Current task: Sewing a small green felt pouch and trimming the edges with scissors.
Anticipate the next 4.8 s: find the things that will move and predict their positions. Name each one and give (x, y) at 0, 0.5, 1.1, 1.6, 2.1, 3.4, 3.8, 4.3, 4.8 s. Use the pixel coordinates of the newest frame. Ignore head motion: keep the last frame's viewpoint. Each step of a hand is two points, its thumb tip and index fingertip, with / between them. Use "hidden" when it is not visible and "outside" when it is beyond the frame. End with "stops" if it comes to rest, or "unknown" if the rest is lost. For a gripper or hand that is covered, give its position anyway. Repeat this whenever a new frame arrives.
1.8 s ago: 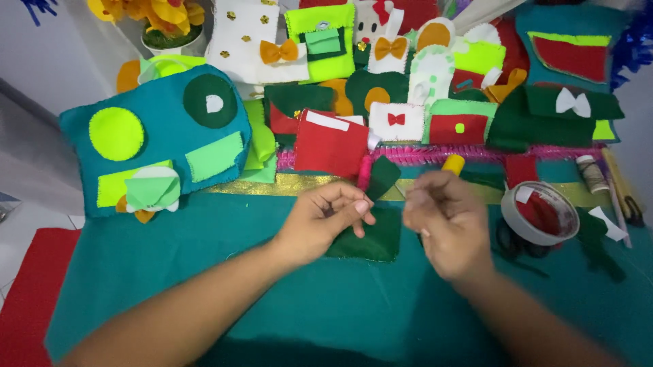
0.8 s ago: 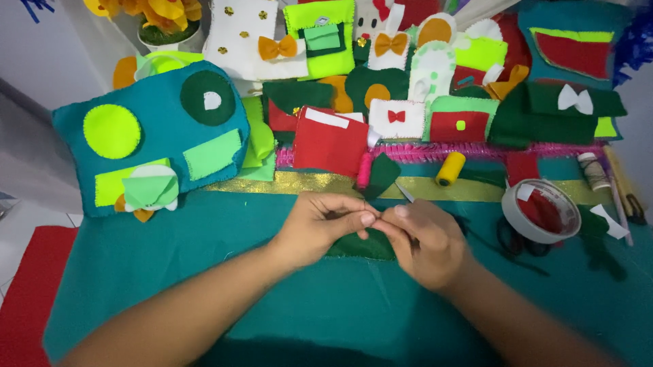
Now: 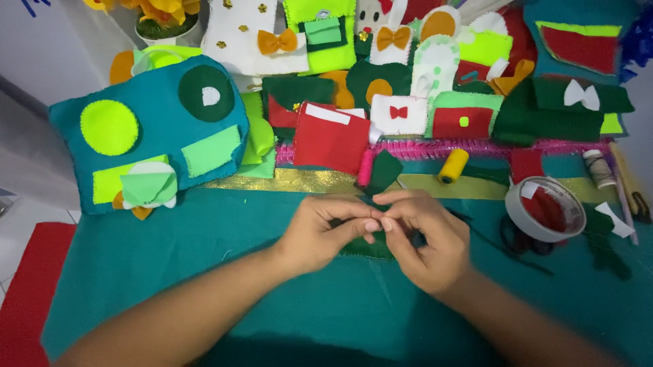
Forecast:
right hand: (381, 209)/(380, 209) (383, 218)/(381, 219) (382, 220)/(380, 225) (382, 222)/(381, 229) (383, 220)/(382, 227) (379, 221)/(375, 214) (384, 228)/(384, 224) stops

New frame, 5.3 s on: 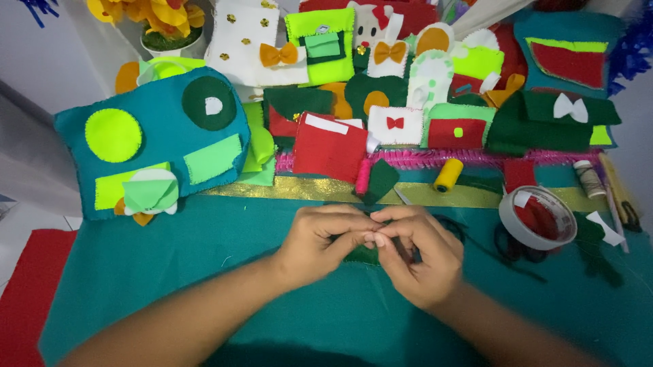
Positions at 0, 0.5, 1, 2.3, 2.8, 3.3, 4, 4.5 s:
sewing needle with thread: hidden hidden hidden hidden hidden (362, 198) (304, 205) hidden
left hand: (375, 235)/(383, 227) (376, 236)/(384, 229) (375, 236)/(383, 227) (373, 236)/(384, 229) (374, 235)/(380, 230) (359, 206)/(364, 206) (336, 201)/(334, 194) (290, 183)/(301, 189)
right hand: (377, 235)/(379, 232) (377, 235)/(379, 231) (376, 235)/(380, 234) (373, 235)/(375, 227) (380, 223)/(377, 225) (440, 174)/(437, 176) (393, 202)/(390, 202) (389, 205)/(387, 204)

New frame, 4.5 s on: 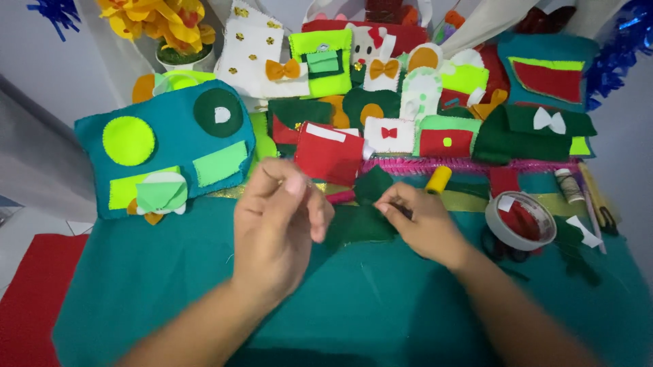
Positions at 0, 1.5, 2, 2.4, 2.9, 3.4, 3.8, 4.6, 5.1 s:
black-handled scissors: hidden (360, 213) (374, 209) (404, 218) stops
left hand: (295, 179)/(304, 185) (59, 249)/(104, 248) (53, 248)/(94, 243) (160, 174)/(186, 180) (328, 205)/(342, 216) (372, 204)/(378, 213) (406, 229)/(409, 212) (385, 206)/(392, 203) (362, 188)/(368, 178)
right hand: (384, 208)/(382, 206) (370, 230)/(378, 208) (390, 233)/(397, 193) (409, 245)/(405, 248) (409, 227)/(372, 217) (477, 180)/(456, 202) (417, 216)/(392, 199) (390, 237)/(398, 166) (377, 246)/(374, 258)

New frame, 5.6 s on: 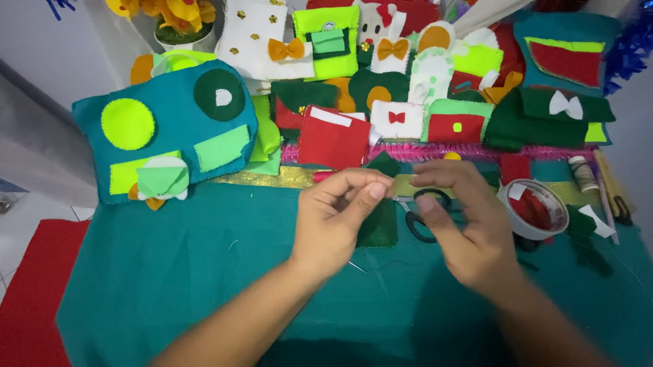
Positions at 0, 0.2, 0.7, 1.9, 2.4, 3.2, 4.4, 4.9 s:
black-handled scissors: (414, 207) (414, 207) (418, 205) (410, 219) (431, 199) (437, 228) stops
left hand: (382, 189)/(389, 181) (371, 179)/(382, 175) (371, 177)/(379, 171) (365, 182)/(363, 137) (364, 179)/(360, 135) (381, 190)/(377, 149) (388, 192)/(379, 149) (391, 197)/(384, 148)
right hand: (422, 200)/(412, 180) (429, 197)/(426, 185) (428, 219)/(437, 201) (396, 252)/(406, 231) (420, 219)/(437, 202) (428, 228)/(440, 216) (422, 257)/(435, 240) (435, 222)/(429, 204)

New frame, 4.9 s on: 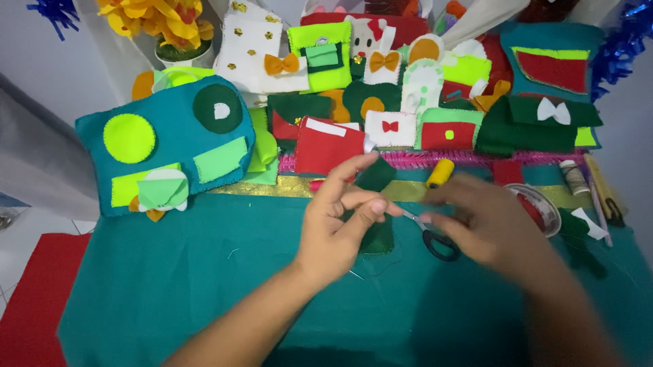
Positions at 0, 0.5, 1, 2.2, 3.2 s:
left hand: (383, 203)/(375, 156) (403, 230)/(401, 168) (394, 214)/(408, 214) (399, 216)/(404, 213) (411, 235)/(414, 223)
right hand: (429, 227)/(423, 209) (411, 232)/(401, 221) (425, 207)/(418, 190) (409, 229)/(405, 224) (424, 222)/(423, 209)

